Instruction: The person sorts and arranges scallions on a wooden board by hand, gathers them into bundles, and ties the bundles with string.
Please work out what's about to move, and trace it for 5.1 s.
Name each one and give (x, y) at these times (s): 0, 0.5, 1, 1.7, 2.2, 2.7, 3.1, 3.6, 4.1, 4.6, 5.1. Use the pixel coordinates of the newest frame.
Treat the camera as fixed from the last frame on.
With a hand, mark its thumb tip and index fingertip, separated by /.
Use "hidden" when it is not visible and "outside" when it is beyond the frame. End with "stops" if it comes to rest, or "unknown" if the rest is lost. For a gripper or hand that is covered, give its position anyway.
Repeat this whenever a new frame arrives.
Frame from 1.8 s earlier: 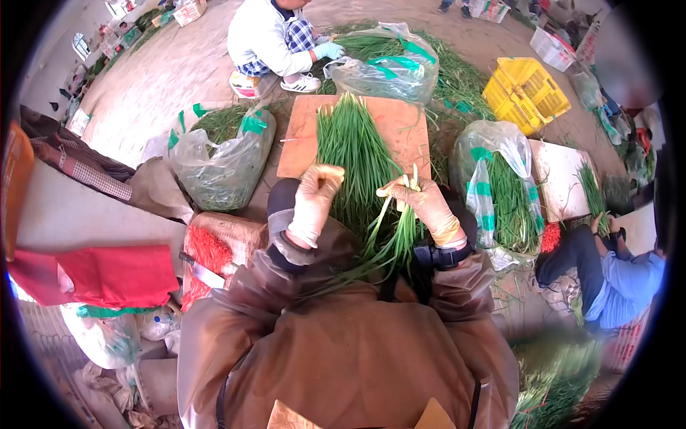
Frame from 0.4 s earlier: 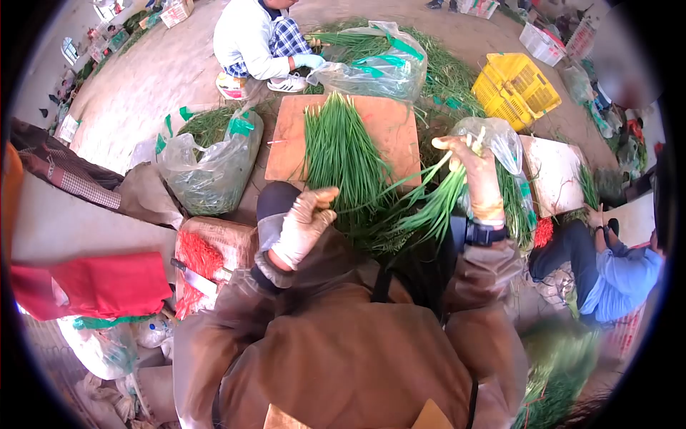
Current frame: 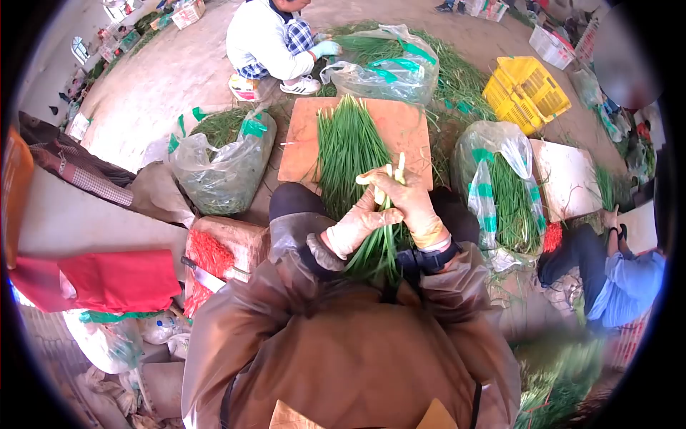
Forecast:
small bunch of scallions: (384, 223) (375, 230) (350, 215) (282, 178) (278, 180) (366, 210) (355, 209) (379, 134) (384, 121) hidden hidden
left hand: (398, 211)/(396, 173) (390, 229)/(399, 215) (352, 178)/(359, 180) (200, 164)/(207, 156) (199, 165)/(206, 158) (419, 262)/(432, 251) (343, 170)/(353, 169) (339, 114)/(344, 114) (359, 102)/(358, 97) (328, 130)/(316, 122) (341, 143)/(329, 133)
right hand: (378, 176)/(368, 177) (438, 153)/(434, 153) (406, 156)/(394, 144) (424, 199)/(419, 198) (419, 211)/(415, 203) (432, 205)/(424, 200) (357, 241)/(365, 202) (377, 146)/(374, 144) (380, 128)/(380, 124) (353, 132)/(368, 116) (344, 136)/(357, 118)

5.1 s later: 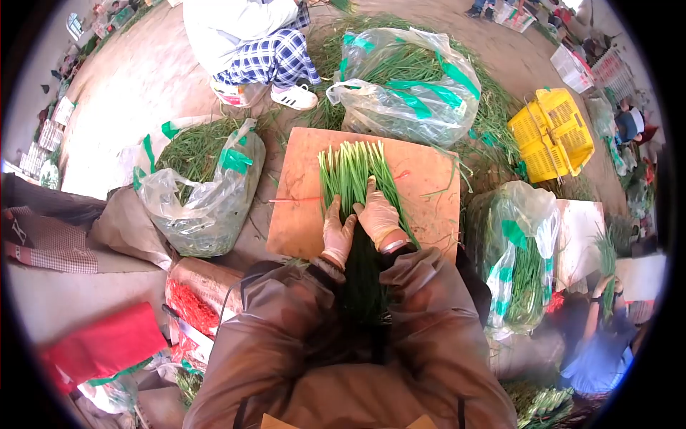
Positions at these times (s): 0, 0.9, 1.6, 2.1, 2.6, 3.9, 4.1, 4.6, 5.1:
left hand: (352, 213)/(336, 195) (372, 229)/(342, 197) (374, 227)/(343, 195) (387, 229)/(362, 194) (442, 265)/(446, 243) (433, 269)/(441, 253) (435, 266)/(442, 249) (434, 269)/(444, 251) (436, 274)/(449, 256)
right hand: (357, 202)/(376, 176) (393, 177)/(391, 172) (427, 272)/(422, 272) (457, 322)/(456, 309) (500, 312)/(508, 312) (502, 205)/(507, 204) (497, 203)/(501, 201) (493, 195)/(498, 193) (526, 213)/(532, 211)

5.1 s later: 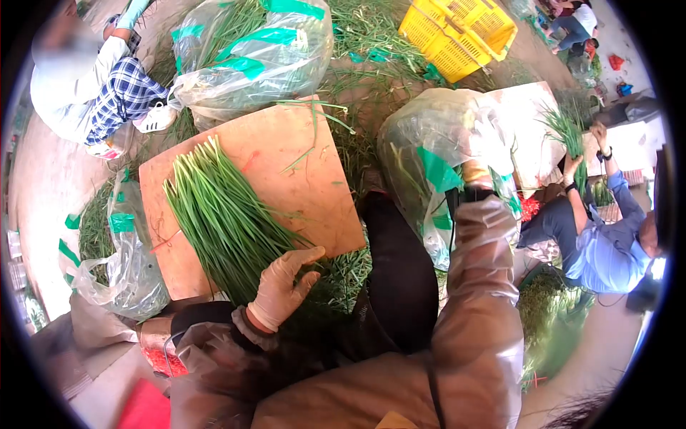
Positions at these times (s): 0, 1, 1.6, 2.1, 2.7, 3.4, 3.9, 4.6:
thick handful of scallions: hidden (468, 210) (511, 247) (575, 293) (495, 359) (417, 231) (321, 331) outside
loose bunch of scallions: hidden hidden (420, 189) (428, 182) (396, 210) stops
left hand: (317, 274)/(321, 249) (474, 232)/(463, 158) (404, 145)/(402, 137) (425, 159)/(402, 131) (467, 368)/(477, 327) (330, 242)/(396, 216) (370, 364)/(386, 324) outside
right hand: (448, 124)/(457, 119) (458, 215)/(462, 181) (551, 239)/(555, 225) (617, 288)/(627, 278) (536, 417)/(590, 297) (442, 221)/(428, 205) (428, 386)/(436, 355) (350, 365)/(345, 333)

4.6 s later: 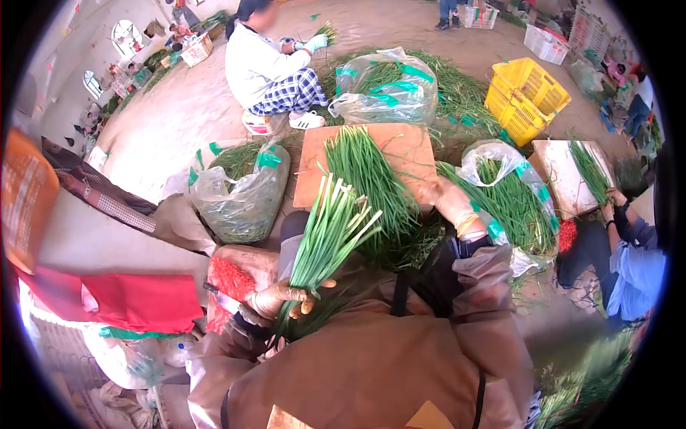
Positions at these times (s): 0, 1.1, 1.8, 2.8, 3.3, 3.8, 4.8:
thick handful of scallions: (322, 247) (342, 258) (355, 259) (363, 264) (371, 272) (342, 264) (341, 263)
left hand: (306, 294)/(331, 283) (317, 282)/(347, 296) (328, 281)/(358, 286) (345, 300)/(356, 296) (348, 315)/(358, 300) (303, 288)/(325, 265) (312, 287)/(327, 260)
right hand: (426, 183)/(425, 173) (397, 238)/(398, 237) (386, 233)/(387, 235) (400, 207)/(394, 211) (407, 242)/(403, 235) (454, 211)/(451, 205) (466, 194)/(465, 190)

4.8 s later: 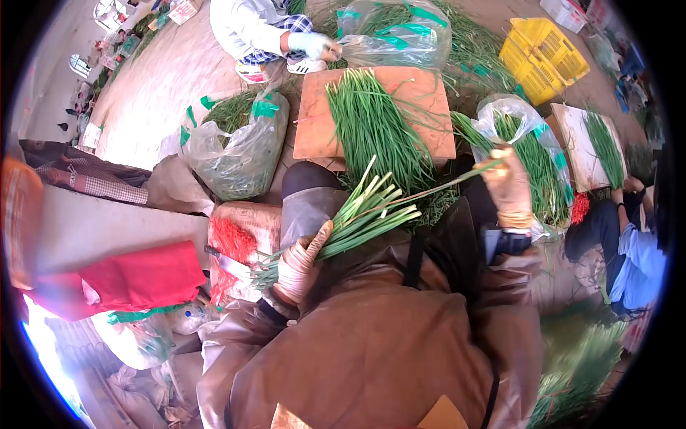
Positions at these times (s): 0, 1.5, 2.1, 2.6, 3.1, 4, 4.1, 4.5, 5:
thick handful of scallions: (348, 227) (322, 209) (324, 204) (382, 157) (434, 180) (407, 232) (411, 232) (413, 225) (415, 224)
left hand: (316, 255)/(332, 225) (318, 263)/(315, 231) (311, 255)/(325, 248) (382, 225)/(365, 176) (375, 185)/(383, 147) (377, 183)/(393, 162) (384, 181)/(398, 157) (395, 189)/(406, 184) (397, 182)/(401, 169)
right hand: (494, 156)/(492, 151) (486, 162)/(483, 159) (416, 216)/(404, 227) (365, 169)/(362, 153) (426, 213)/(427, 186) (518, 141)/(507, 137) (506, 142)/(489, 140) (434, 143)/(423, 131) (379, 165)/(364, 150)

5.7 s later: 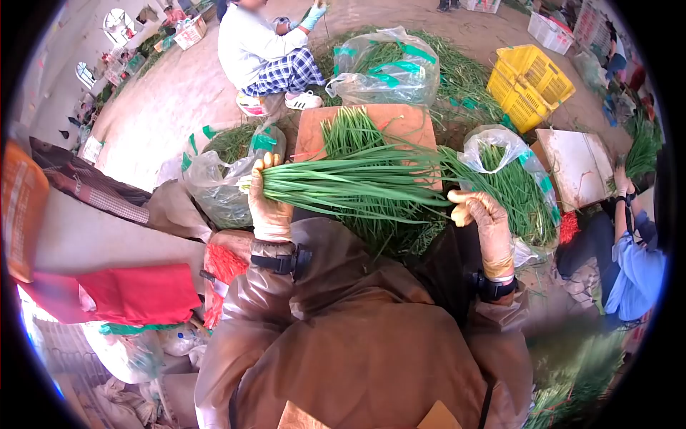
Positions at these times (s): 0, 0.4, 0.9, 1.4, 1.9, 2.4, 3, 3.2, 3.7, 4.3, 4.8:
thick handful of scallions: (343, 184) (400, 196) (420, 185) (384, 193) (389, 193) (388, 193) (348, 191) (337, 193) (381, 191) (390, 215) (364, 119)
left hand: (254, 169)/(260, 159) (393, 254)/(394, 243) (374, 265)/(373, 215) (378, 263)/(389, 242) (380, 271)/(389, 250) (381, 269)/(385, 250) (357, 242)/(362, 226) (344, 244)/(354, 223) (366, 271)/(373, 252) (340, 224)/(353, 205) (332, 143)/(325, 143)
right hand: (469, 199)/(455, 197) (395, 220)/(355, 228) (405, 205)/(389, 179) (403, 250)/(398, 247) (398, 198)/(402, 195) (391, 199)/(401, 201) (420, 203)/(422, 206) (470, 192)/(466, 194) (358, 265)/(346, 230) (394, 227)/(390, 201) (356, 122)/(378, 111)

